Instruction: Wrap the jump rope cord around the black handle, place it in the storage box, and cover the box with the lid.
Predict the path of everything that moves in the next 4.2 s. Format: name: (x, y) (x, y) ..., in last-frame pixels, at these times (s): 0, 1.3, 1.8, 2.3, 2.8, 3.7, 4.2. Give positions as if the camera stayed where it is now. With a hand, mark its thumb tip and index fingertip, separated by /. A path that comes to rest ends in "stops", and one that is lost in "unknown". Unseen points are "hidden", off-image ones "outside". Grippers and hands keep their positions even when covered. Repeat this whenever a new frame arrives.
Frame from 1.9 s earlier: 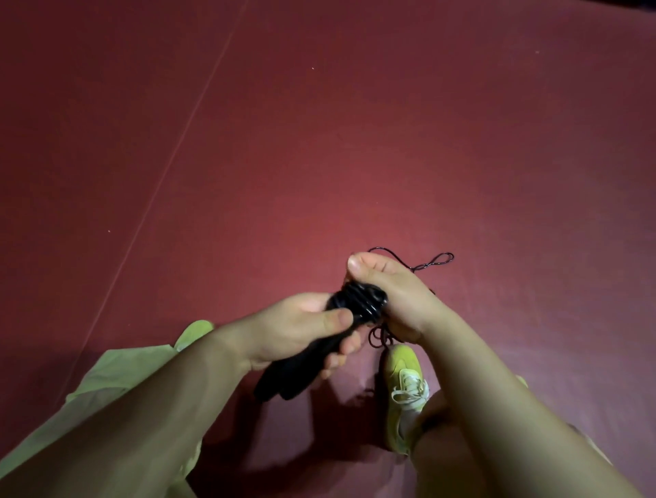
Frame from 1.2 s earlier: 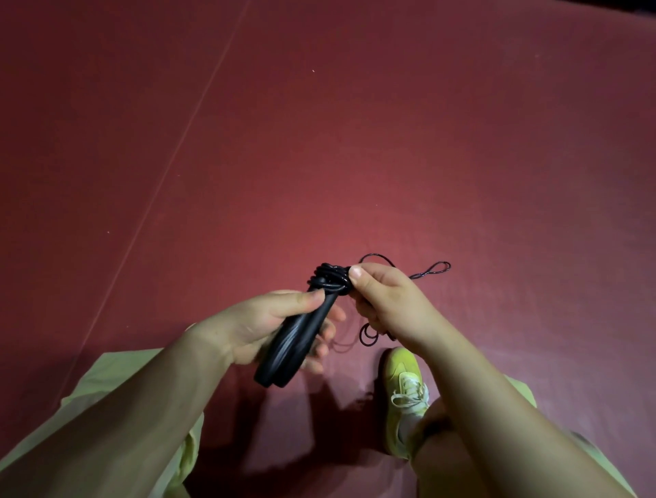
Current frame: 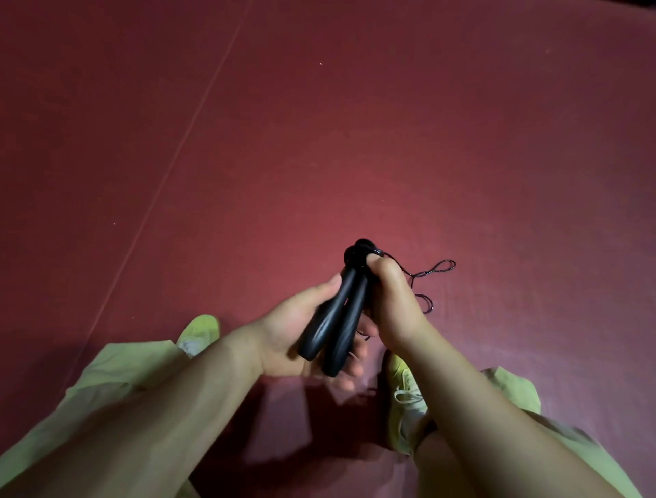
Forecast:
black jump rope: (346, 298) (350, 292) (329, 283) (336, 285) (334, 293) (353, 288) (348, 284)
left hand: (348, 274)/(375, 339) (334, 266)/(370, 330) (328, 280)/(308, 308) (341, 296)/(319, 275) (340, 270)/(348, 317) (347, 278)/(360, 319) (331, 269)/(350, 317)
right hand: (357, 260)/(346, 288) (371, 256)/(344, 276) (355, 271)/(352, 306) (350, 262)/(361, 301) (351, 261)/(357, 286) (365, 256)/(366, 282) (362, 252)/(367, 295)

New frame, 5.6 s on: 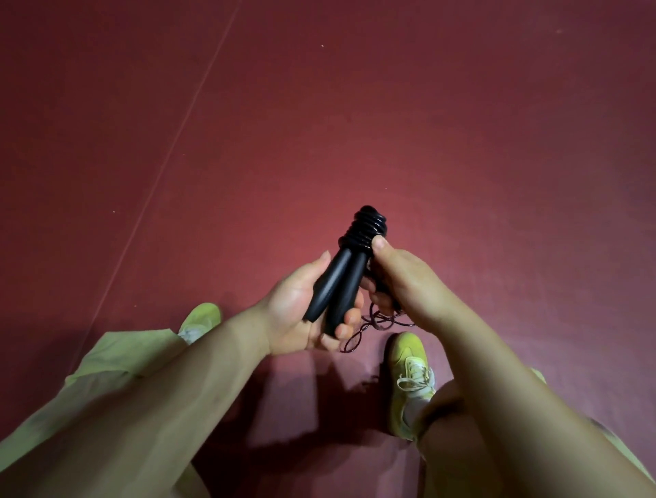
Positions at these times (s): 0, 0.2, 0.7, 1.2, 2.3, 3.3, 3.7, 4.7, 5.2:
black jump rope: (350, 267) (349, 268) (354, 268) (367, 266) (351, 267) (352, 263) (357, 267) (347, 270) (344, 268)
left hand: (331, 249)/(359, 302) (333, 252)/(354, 300) (350, 274)/(333, 271) (350, 252)/(383, 314) (353, 281)/(331, 283) (343, 257)/(329, 299) (360, 287)/(339, 285) (335, 255)/(351, 312) (337, 266)/(318, 302)
right hand: (364, 233)/(369, 278) (365, 238)/(377, 288) (349, 244)/(358, 279) (380, 243)/(355, 268) (349, 247)/(360, 290) (356, 245)/(348, 286) (354, 253)/(365, 279) (354, 249)/(357, 288) (351, 250)/(348, 296)

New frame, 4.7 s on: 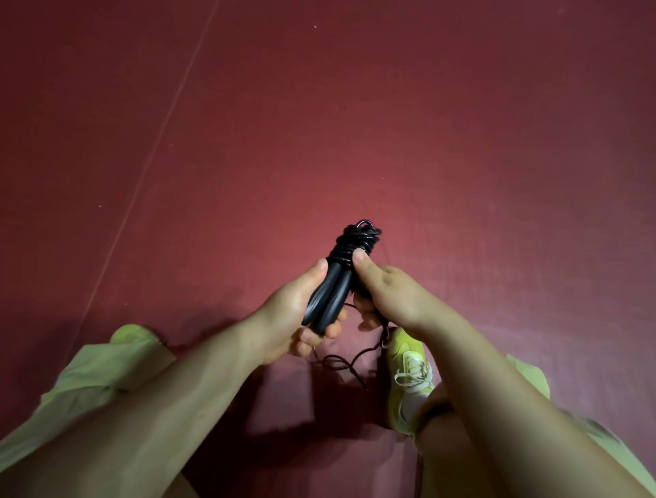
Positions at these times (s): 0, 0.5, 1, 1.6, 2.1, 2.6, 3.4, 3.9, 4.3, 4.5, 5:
black jump rope: (341, 271) (339, 268) (350, 273) (340, 266) (339, 275) (353, 266) (344, 262) (339, 269) (343, 270) (347, 268) (357, 263)
left hand: (328, 255)/(346, 314) (331, 266)/(311, 304) (352, 293)/(332, 299) (322, 248)/(349, 305) (326, 258)/(334, 310) (353, 291)/(323, 299) (322, 243)/(352, 307) (325, 253)/(336, 298) (333, 277)/(328, 287) (347, 288)/(328, 288) (324, 252)/(379, 317)
right hand: (349, 248)/(353, 290) (346, 249)/(343, 298) (347, 255)/(358, 285) (348, 243)/(352, 292) (346, 250)/(341, 303) (346, 249)/(356, 280) (347, 241)/(335, 288) (348, 249)/(351, 304) (342, 245)/(337, 294) (339, 250)/(350, 286) (367, 259)/(338, 283)

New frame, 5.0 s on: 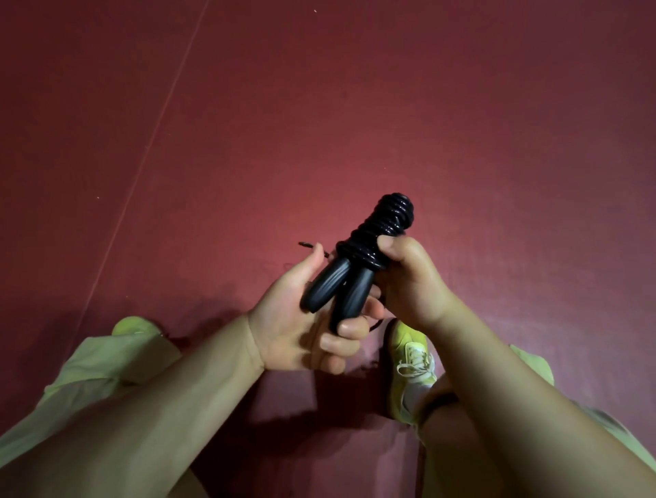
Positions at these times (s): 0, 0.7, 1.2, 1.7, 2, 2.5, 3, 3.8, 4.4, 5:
black jump rope: (362, 254) (344, 256) (359, 254) (370, 246) (360, 246) (352, 260) (360, 261) (355, 248) (356, 267) (369, 254)
left hand: (327, 243)/(385, 309) (323, 239)/(345, 298) (355, 267)/(321, 285) (347, 247)/(406, 308) (339, 236)/(373, 291) (343, 256)/(357, 301) (369, 282)/(344, 296) (356, 271)/(369, 307) (355, 302)/(339, 314) (369, 275)/(364, 301)
right hand: (372, 249)/(342, 274) (355, 239)/(365, 294) (349, 235)/(369, 281) (379, 224)/(350, 271) (374, 218)/(358, 279) (360, 236)/(354, 296) (356, 248)/(365, 285) (370, 228)/(351, 290) (344, 250)/(354, 298) (364, 239)/(361, 283)

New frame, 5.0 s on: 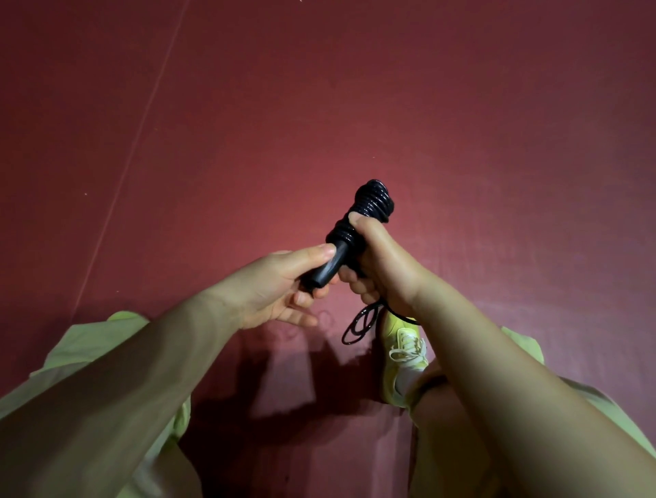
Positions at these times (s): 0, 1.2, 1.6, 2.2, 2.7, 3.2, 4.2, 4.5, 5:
black jump rope: (347, 233) (349, 238) (350, 235) (290, 199) (323, 218) (323, 212) (353, 253) (346, 251) (343, 243)
left hand: (346, 253)/(344, 279) (320, 229)/(346, 291) (333, 246)/(325, 268) (294, 225)/(294, 225) (320, 243)/(329, 250) (315, 232)/(325, 248) (326, 237)/(349, 291) (317, 226)/(351, 301) (334, 242)/(320, 283)
right hand: (341, 218)/(342, 263) (333, 226)/(336, 281) (324, 227)/(335, 277) (354, 249)/(366, 274) (357, 213)/(335, 233) (351, 218)/(316, 273) (354, 247)/(367, 260) (346, 236)/(359, 264) (346, 228)/(341, 274)

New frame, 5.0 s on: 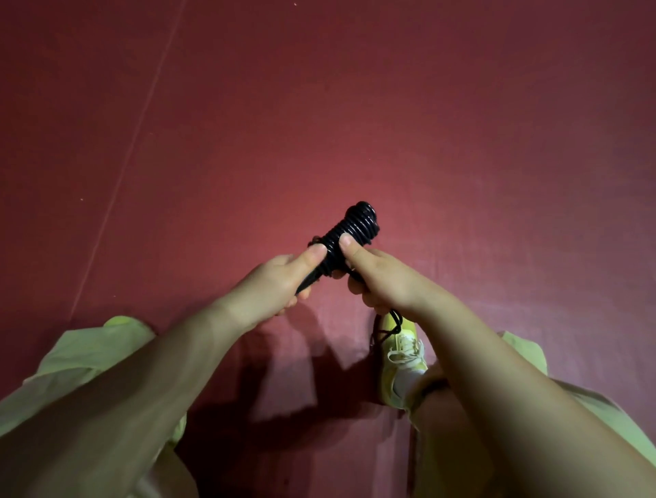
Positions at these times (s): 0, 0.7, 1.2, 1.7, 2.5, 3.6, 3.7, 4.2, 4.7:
black jump rope: (335, 245) (339, 250) (334, 261) (330, 258) (330, 263) (328, 267) (326, 270) (322, 273) (303, 255)
left hand: (326, 245)/(314, 286) (297, 224)/(353, 306) (316, 241)/(335, 299) (319, 257)/(296, 285) (310, 236)/(342, 312) (327, 276)/(328, 280) (328, 279)/(325, 279) (335, 293)/(340, 229) (312, 258)/(311, 227)
right hand: (338, 231)/(334, 277) (353, 239)/(326, 257) (342, 237)/(354, 279) (335, 235)/(340, 287) (337, 244)/(351, 273) (336, 242)/(344, 264) (333, 242)/(341, 270) (327, 257)/(326, 264) (374, 233)/(372, 236)

